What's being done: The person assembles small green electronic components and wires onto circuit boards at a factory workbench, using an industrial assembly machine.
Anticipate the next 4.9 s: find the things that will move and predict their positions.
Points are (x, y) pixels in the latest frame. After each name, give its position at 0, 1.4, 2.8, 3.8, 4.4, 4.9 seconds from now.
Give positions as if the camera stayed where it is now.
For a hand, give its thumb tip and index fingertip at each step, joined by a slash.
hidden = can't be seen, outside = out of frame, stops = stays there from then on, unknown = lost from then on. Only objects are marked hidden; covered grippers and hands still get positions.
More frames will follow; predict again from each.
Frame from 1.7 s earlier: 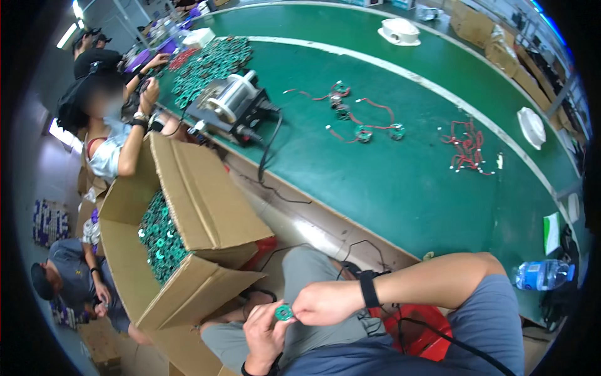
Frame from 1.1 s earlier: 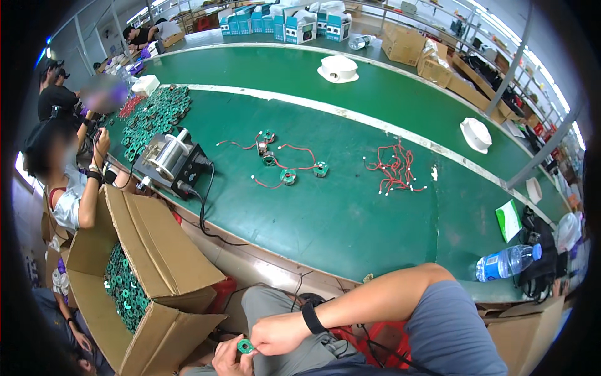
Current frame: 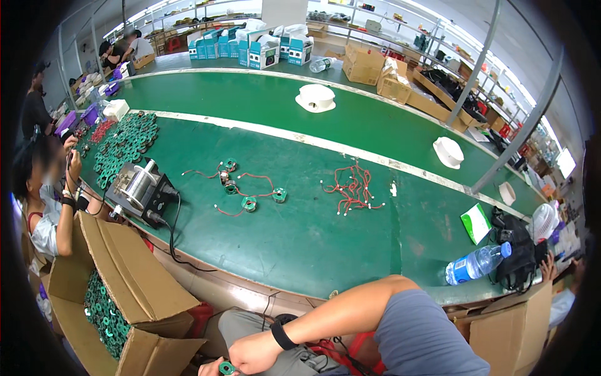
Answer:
left hand: (231, 370)/(221, 358) (247, 369)/(231, 357) stops
right hand: (245, 367)/(248, 365) (255, 363)/(261, 361) (247, 358)/(255, 356) stops

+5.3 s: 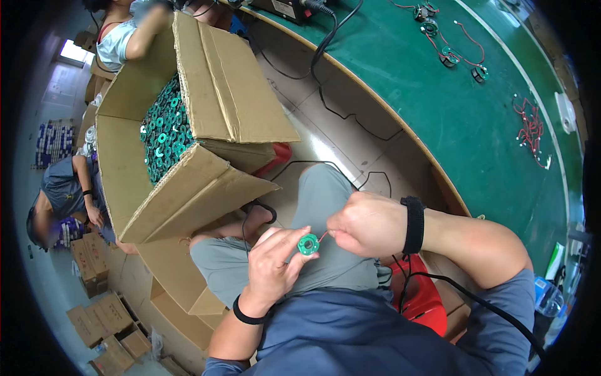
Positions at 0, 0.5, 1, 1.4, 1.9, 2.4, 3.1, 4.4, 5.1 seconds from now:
round green circuit board component with red wire: (308, 244) (309, 245) (307, 243) (304, 241) (303, 240) (293, 246) (297, 238) (298, 239) (310, 244)
left hand: (314, 253)/(309, 227) (318, 254)/(312, 230) (315, 252)/(311, 228) (313, 252)/(307, 227) (312, 249)/(301, 224) (304, 252)/(292, 229) (308, 246)/(297, 221) (306, 249)/(300, 225) (314, 253)/(308, 230)
right hand: (335, 245)/(343, 244) (334, 252)/(341, 250) (331, 252)/(338, 251) (329, 248)/(339, 247) (328, 242)/(332, 245) (320, 245)/(330, 253) (324, 243)/(328, 247) (325, 248)/(328, 249) (326, 241)/(333, 242)

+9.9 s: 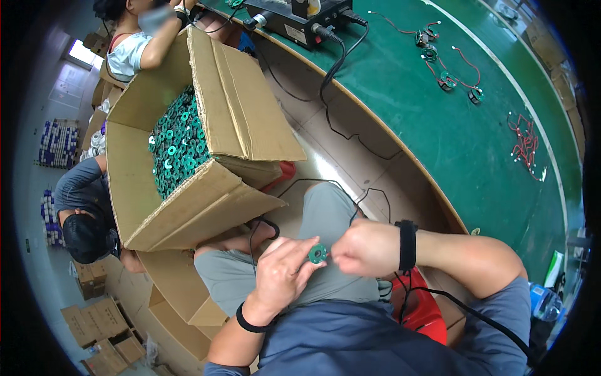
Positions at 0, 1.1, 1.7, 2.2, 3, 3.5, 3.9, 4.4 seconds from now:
round green circuit board component with red wire: (317, 254) (253, 227) (176, 224) (137, 178) (207, 119) hidden hidden hidden
left hand: (321, 265)/(317, 239) (263, 238)/(259, 210) (173, 229)/(173, 200) (134, 188)/(138, 160) (212, 124)/(210, 117) (205, 95)/(199, 92) (205, 94)/(197, 93) (179, 128)/(179, 112)
right hand: (339, 258)/(348, 259) (340, 260)/(345, 257) (340, 261)/(343, 257) (347, 263)/(354, 260) (360, 254)/(370, 251) (361, 251)/(371, 248) (360, 252)/(371, 253) (338, 241)/(336, 247)

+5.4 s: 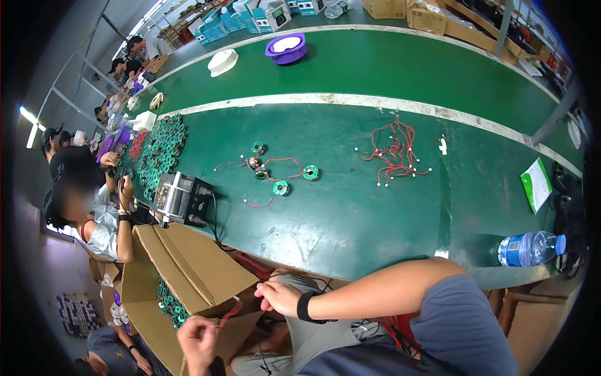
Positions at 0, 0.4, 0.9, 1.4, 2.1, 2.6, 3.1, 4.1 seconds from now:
loose red wire with white connector: (231, 311) (311, 234) hidden hidden hidden hidden hidden hidden
round green circuit board component with red wire: (311, 173) (311, 173) (311, 173) (311, 173) hidden hidden hidden (270, 347)
left hand: (212, 326)/(212, 327) (273, 253)/(271, 254) (308, 185)/(310, 158) (298, 189)/(298, 160) (196, 145)/(195, 132) unknown
right hand: (255, 287)/(257, 300) (277, 336)/(277, 333) (292, 339)/(289, 336) (278, 349)/(274, 347) (265, 340)/(263, 337) (268, 334)/(265, 330) (251, 304)/(236, 302) (286, 352)/(276, 336)

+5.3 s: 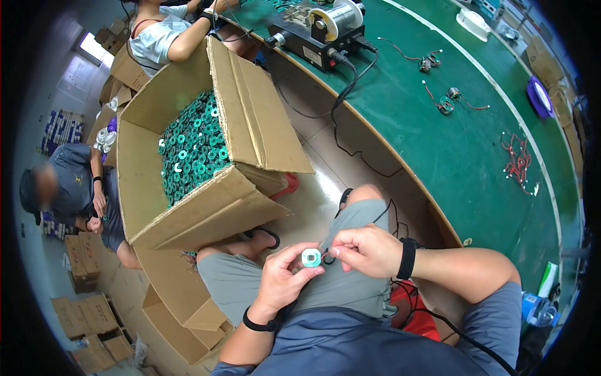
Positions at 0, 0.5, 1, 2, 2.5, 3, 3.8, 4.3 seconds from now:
right hand: (335, 251)/(338, 255) (340, 252)/(339, 256) (343, 260)/(342, 258) (345, 257)/(346, 254) (343, 262)/(348, 255) (340, 266)/(343, 260) (340, 258)/(346, 253) (342, 254)/(343, 248)

